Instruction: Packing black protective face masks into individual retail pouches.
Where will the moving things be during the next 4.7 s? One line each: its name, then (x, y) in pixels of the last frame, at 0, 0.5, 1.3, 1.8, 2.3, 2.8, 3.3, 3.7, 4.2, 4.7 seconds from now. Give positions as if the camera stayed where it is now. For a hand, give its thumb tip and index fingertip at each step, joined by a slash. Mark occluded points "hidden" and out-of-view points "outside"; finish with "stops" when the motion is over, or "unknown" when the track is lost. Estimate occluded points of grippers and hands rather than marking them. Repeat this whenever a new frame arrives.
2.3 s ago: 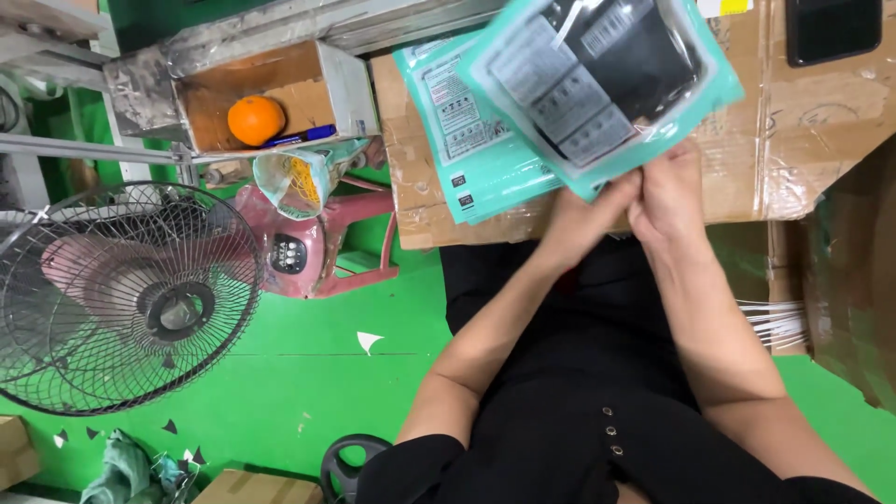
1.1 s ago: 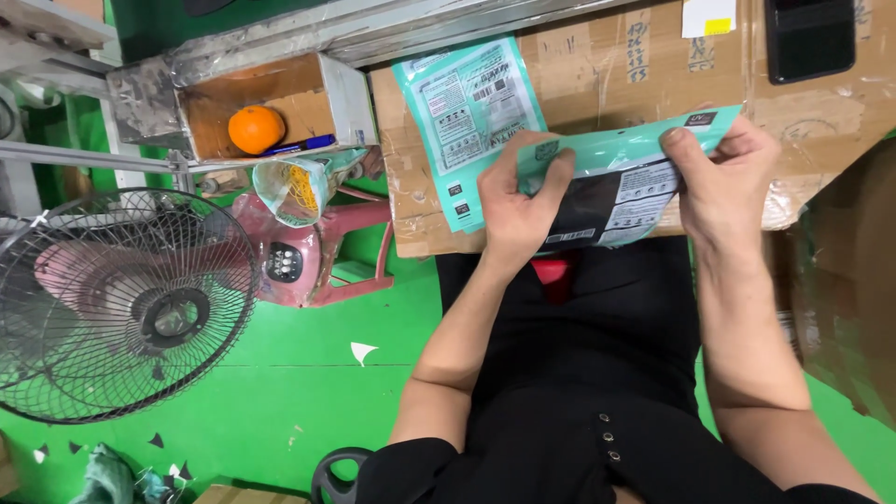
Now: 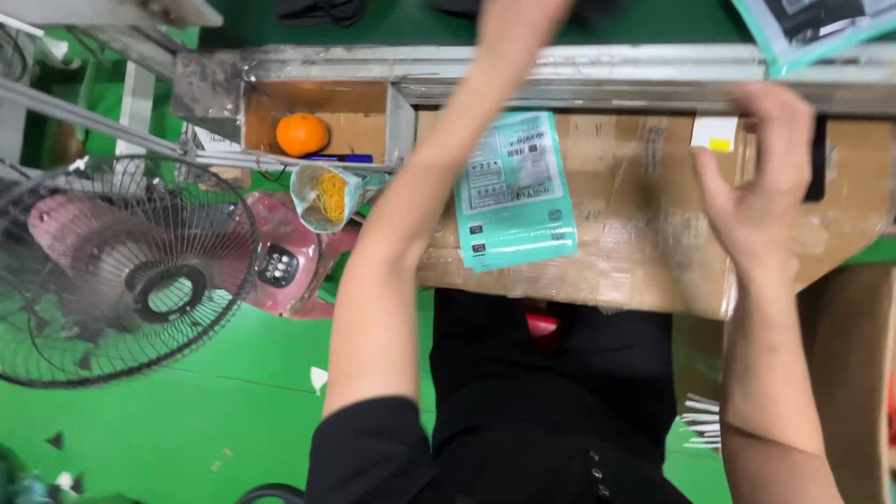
teal retail pouch: (514, 182) (514, 182) (514, 182) (514, 182) (514, 182) (513, 179) (555, 172) (607, 164) (575, 162) (645, 243)
stack of black masks: hidden (708, 230) (699, 320) (728, 260) (701, 228) (679, 202) (571, 240) (629, 221) (588, 170) (624, 249)
right hand: (687, 153)/(720, 108) (712, 261)/(751, 211) (714, 232)/(722, 217) (721, 302)/(805, 211) (707, 268)/(727, 228) (705, 220)/(724, 196) (586, 223)/(599, 224) (640, 211)/(649, 198) (604, 236)/(601, 230) (663, 240)/(679, 228)

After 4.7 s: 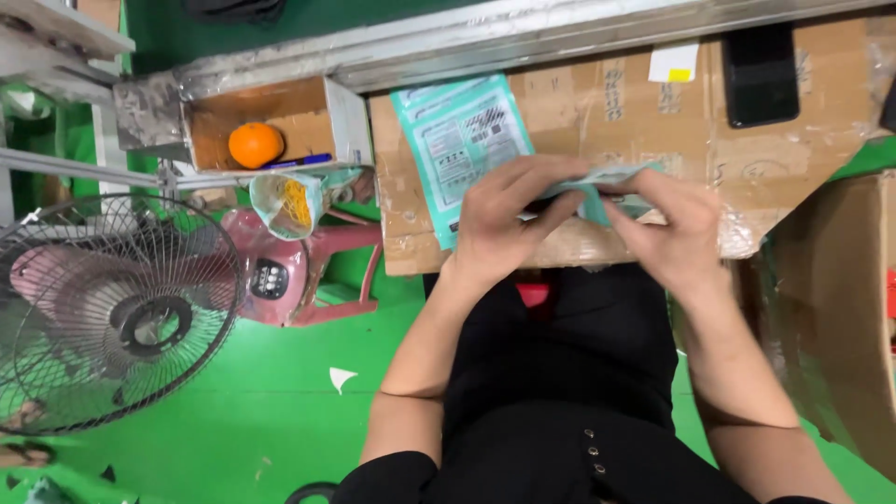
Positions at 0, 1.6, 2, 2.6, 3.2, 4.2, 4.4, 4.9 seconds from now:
teal retail pouch: (595, 193) (573, 231) (605, 159) hidden hidden hidden hidden hidden
stack of black masks: (574, 203) (566, 249) (609, 169) hidden hidden hidden hidden hidden
stack of black masks: hidden hidden hidden hidden (650, 178) (687, 183) (664, 191) (682, 191)
left hand: (571, 191)/(566, 154) (548, 214)/(543, 201) (539, 156)/(504, 110) unknown
right hand: (616, 188)/(628, 173) (602, 206)/(604, 190) (621, 151)/(645, 135) (640, 109)/(654, 49) (656, 191)/(688, 148) (673, 199)/(754, 140) (648, 213)/(717, 140) (648, 216)/(726, 140)

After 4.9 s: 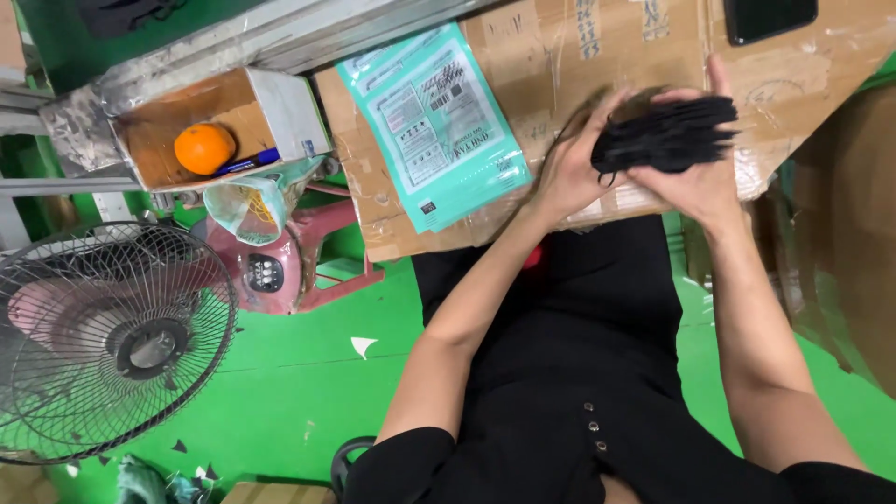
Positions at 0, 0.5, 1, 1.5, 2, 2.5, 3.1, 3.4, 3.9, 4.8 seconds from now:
teal retail pouch: (434, 126) (435, 120) (429, 118) (509, 84) (464, 107) (555, 193) (546, 212) (543, 214) (571, 139) hidden
teal retail pouch: hidden hidden hidden (384, 166) (384, 166) (384, 166) (384, 166) (384, 166) (384, 166) (429, 138)
stack of empty teal pouches: (434, 130) (434, 130) (434, 130) (434, 130) (434, 130) (434, 130) (434, 130) (434, 130) (434, 130) (434, 149)
stack of black masks: (665, 136) (674, 95) (503, 178) (535, 156) (491, 133) (490, 252) (491, 275) (487, 267) (539, 165) hidden
left hand: (632, 162)/(617, 81) (472, 184)/(468, 168) (456, 163)/(452, 155) (454, 206)/(424, 195) (486, 188)/(486, 170) (478, 271)/(456, 242) (413, 273)/(404, 267) (419, 270)/(407, 261) (423, 236)/(385, 208) (402, 177)/(378, 155)
right hand: (628, 169)/(715, 66) (698, 109)/(734, 70) (512, 155)/(521, 132) (545, 140)/(555, 134) (528, 201)/(518, 184) (558, 236)/(581, 224) (575, 171)/(580, 167) (546, 185)/(561, 178) (565, 170)/(584, 160) (493, 146)/(502, 107)

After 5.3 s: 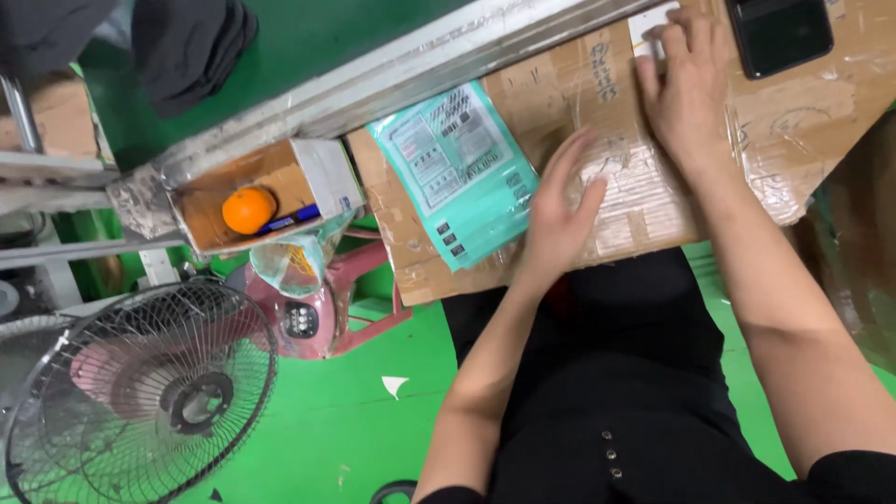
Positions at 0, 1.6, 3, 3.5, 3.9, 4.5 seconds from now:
stack of black masks: hidden hidden hidden outside (598, 134) (607, 195)
white cards with yellow sticker: (652, 31) (324, 372) (624, 38) (631, 54) stops
left hand: (603, 183)/(584, 139) (345, 367)/(336, 359) unknown
right hand: (648, 65)/(660, 41) (251, 335)/(243, 336) (593, 93)/(584, 58) (708, 74)/(742, 19) (643, 208)/(671, 99) (624, 225)/(607, 155)

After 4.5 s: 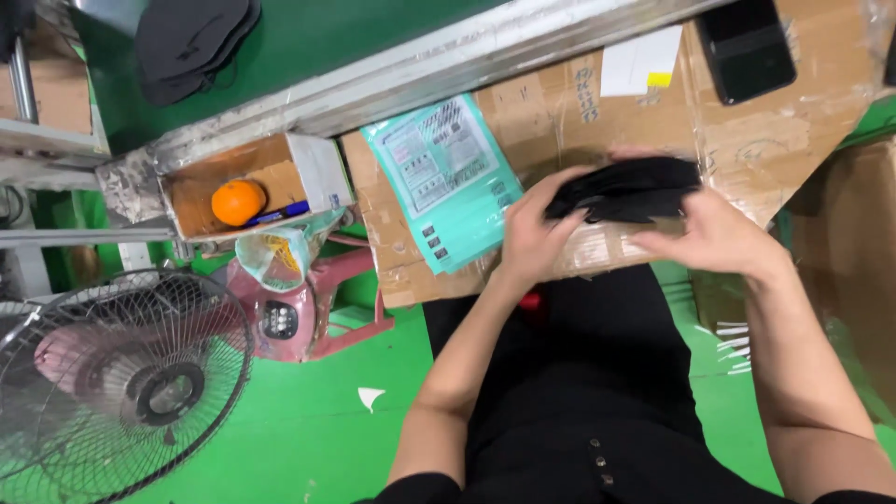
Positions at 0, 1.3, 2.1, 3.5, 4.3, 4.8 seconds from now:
teal retail pouch: (442, 174) (442, 174) (442, 174) (442, 174) (412, 159) (433, 159)
stack of black masks: (626, 190) (567, 228) (581, 225) (645, 156) (493, 177) (526, 186)
white cards with yellow sticker: (641, 63) (637, 82) (640, 59) (607, 57) stops
left hand: (590, 213)/(572, 159) (547, 251)/(527, 224) (556, 249)/(536, 221) (616, 196)/(569, 141) (441, 180)/(444, 166) (487, 214)/(479, 207)
right hand: (642, 221)/(627, 151) (652, 78)/(661, 45) (630, 83)/(632, 66) (663, 165)/(672, 136) (501, 151)/(499, 123) (531, 165)/(544, 145)

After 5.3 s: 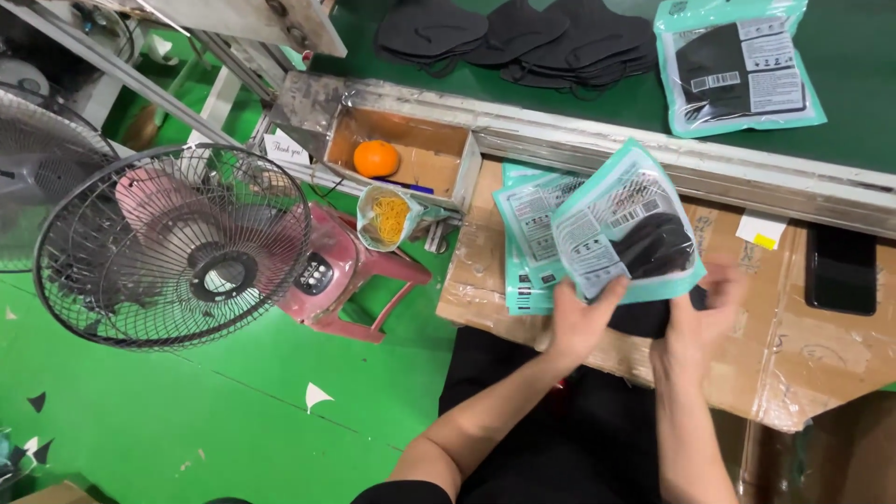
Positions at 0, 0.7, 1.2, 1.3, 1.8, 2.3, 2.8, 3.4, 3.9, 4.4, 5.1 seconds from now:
teal retail pouch: (629, 231) (645, 303) (654, 337) (658, 340) (645, 335) (780, 277) hidden hidden hidden hidden hidden
teal retail pouch: (535, 224) (535, 224) (535, 224) (535, 224) (535, 224) (535, 224) (535, 224) (535, 224) (535, 224) (660, 222) (677, 199)
stack of black masks: (654, 273) (628, 310) (633, 349) (634, 351) (625, 346) (779, 284) hidden hidden hidden hidden hidden
stack of black masks: (588, 46) (588, 46) (588, 46) (588, 46) (588, 46) (588, 46) (781, 107) (762, 335) (744, 336) (747, 319) (632, 310)
left hand: (621, 285)/(615, 275) (635, 308)/(636, 270) (590, 299)/(586, 289) (598, 304)/(595, 294) (618, 324)/(616, 310) (715, 254)/(729, 174) (746, 125)/(790, 93) (710, 378)/(711, 278) (688, 356)/(697, 295) (587, 281)/(592, 267) (597, 271)/(599, 264)
right hand: (668, 273)/(706, 257) (662, 317)/(680, 306) (740, 302)/(737, 304) (735, 303)/(733, 305) (660, 323)/(665, 317) (785, 287)/(809, 299) (847, 266)/outside (717, 369)/(783, 311) (704, 366)/(762, 327) (750, 344)/(763, 327) (638, 301)/(652, 294)

